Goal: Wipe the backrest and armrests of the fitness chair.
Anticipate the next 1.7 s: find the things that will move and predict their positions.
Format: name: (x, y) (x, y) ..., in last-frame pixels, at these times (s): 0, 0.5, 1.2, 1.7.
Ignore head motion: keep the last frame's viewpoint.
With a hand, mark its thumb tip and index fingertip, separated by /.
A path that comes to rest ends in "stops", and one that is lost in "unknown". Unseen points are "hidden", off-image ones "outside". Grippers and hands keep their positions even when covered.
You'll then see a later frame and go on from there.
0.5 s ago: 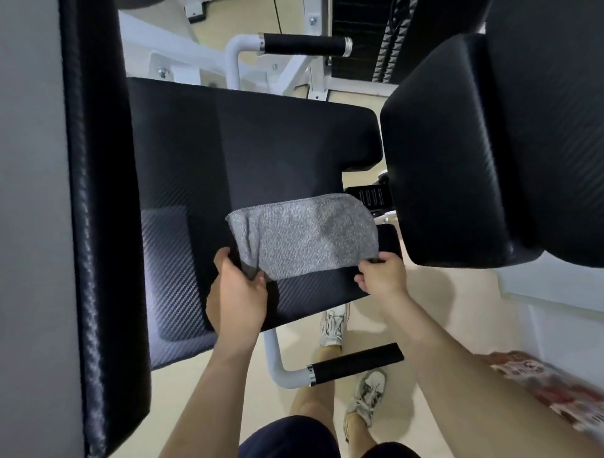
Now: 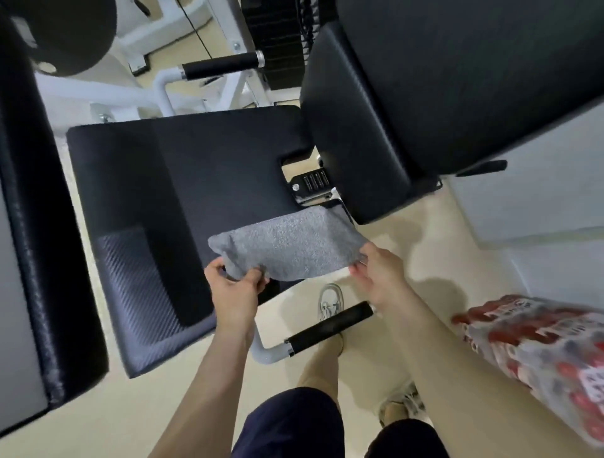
folded gray cloth: (291, 245) (547, 360) outside outside
left hand: (257, 267)/(234, 260) (477, 338)/(478, 297) outside (564, 453)/(586, 424)
right hand: (357, 248)/(353, 249) outside outside outside

